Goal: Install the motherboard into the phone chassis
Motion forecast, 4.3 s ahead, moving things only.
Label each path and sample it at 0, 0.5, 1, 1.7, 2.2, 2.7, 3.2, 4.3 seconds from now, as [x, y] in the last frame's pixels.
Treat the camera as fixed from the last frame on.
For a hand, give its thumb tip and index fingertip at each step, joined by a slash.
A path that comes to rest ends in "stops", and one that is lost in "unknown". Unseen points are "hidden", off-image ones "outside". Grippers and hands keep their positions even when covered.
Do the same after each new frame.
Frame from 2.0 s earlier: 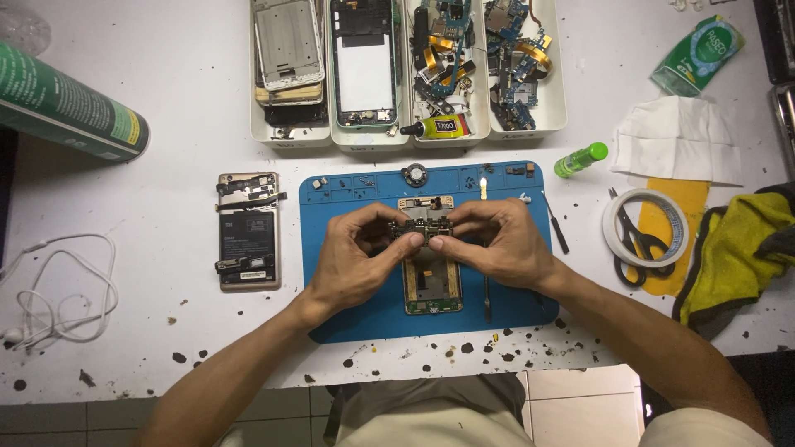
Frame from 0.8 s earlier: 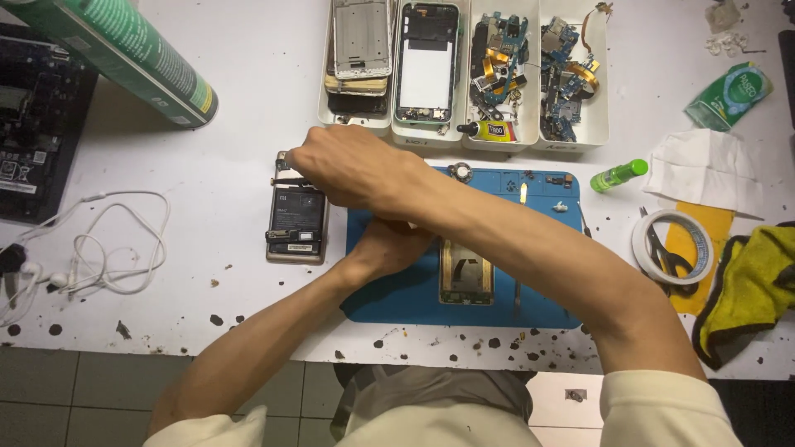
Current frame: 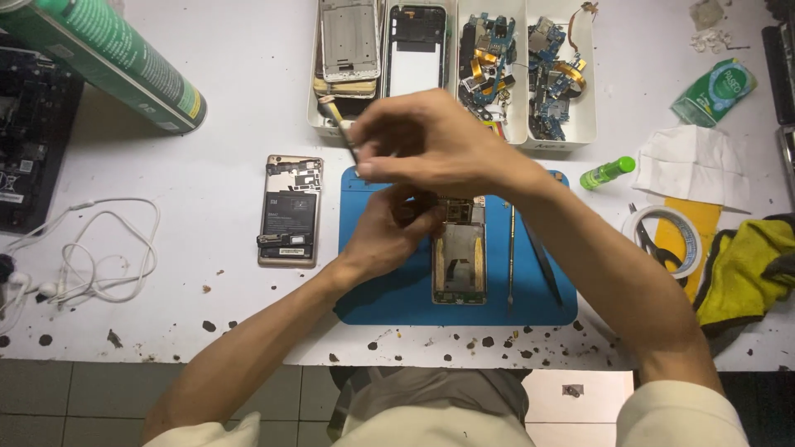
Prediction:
green phone motherboard: [422, 209] [451, 192] [455, 189] [452, 193] [458, 196] [459, 202] stops
thin black flex cable: [344, 130] [526, 190] [512, 200] [516, 203] [518, 206] [525, 205] stops
left hand: [440, 208]/[444, 202] [449, 196]/[454, 174] [465, 198]/[461, 172] [461, 200]/[462, 173] [464, 204]/[463, 170] [470, 210]/[472, 180] [476, 218]/[477, 189] [476, 213]/[476, 185]
right hand: [356, 171]/[345, 149] [518, 220]/[507, 192] [511, 225]/[500, 198] [513, 210]/[504, 191] [515, 207]/[504, 199] [487, 215]/[486, 209] [490, 201]/[487, 211] [492, 205]/[491, 206]

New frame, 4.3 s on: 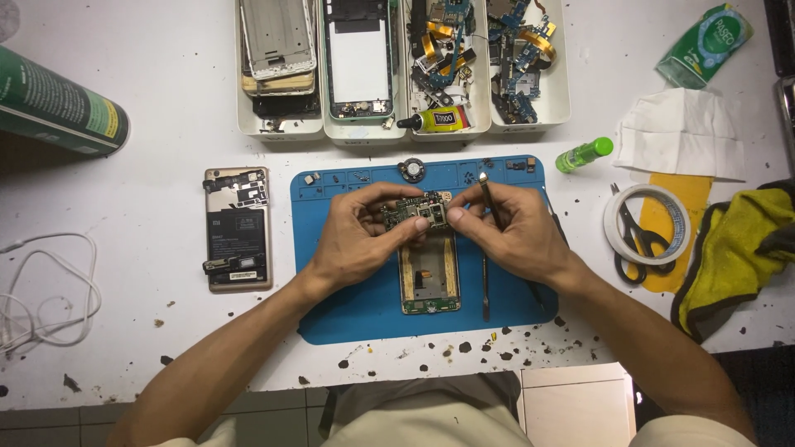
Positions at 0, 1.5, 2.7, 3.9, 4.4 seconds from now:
green phone motherboard: [415, 212] [415, 209] [418, 218] [431, 208] [419, 205]
thin black flex cable: [491, 207] [479, 225] [493, 230] hidden hidden
left hand: [431, 225]/[430, 192] [409, 199]/[421, 188] [431, 228]/[429, 198] [408, 203]/[414, 182] [401, 209]/[412, 183]
right hand: [450, 212]/[451, 211] [472, 208]/[459, 189] [457, 232]/[452, 219] [461, 211]/[455, 221] [478, 207]/[454, 197]

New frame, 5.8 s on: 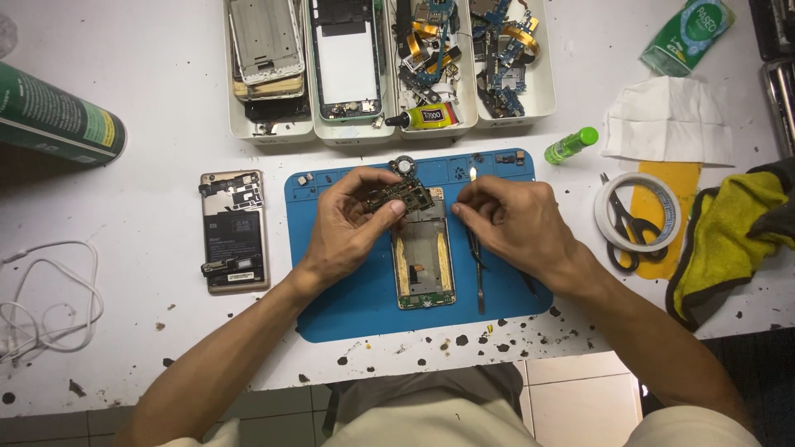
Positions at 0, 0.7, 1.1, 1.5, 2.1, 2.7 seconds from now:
green phone motherboard: [401, 197] [399, 195] [398, 196] [399, 199] [404, 209] [405, 220]
small pale grey phone part: [514, 188] [514, 188] [514, 188] hidden hidden [433, 206]
left hand: [399, 205]/[400, 179] [400, 208]/[402, 176] [403, 205]/[401, 179] [406, 210]/[405, 181] [418, 224]/[415, 187] [418, 238]/[418, 199]
right hand: [460, 204]/[460, 197] [730, 213]/[757, 176] [687, 269]/[726, 244] [522, 196]/[507, 191] [452, 188]/[445, 184] [442, 213]/[435, 199]

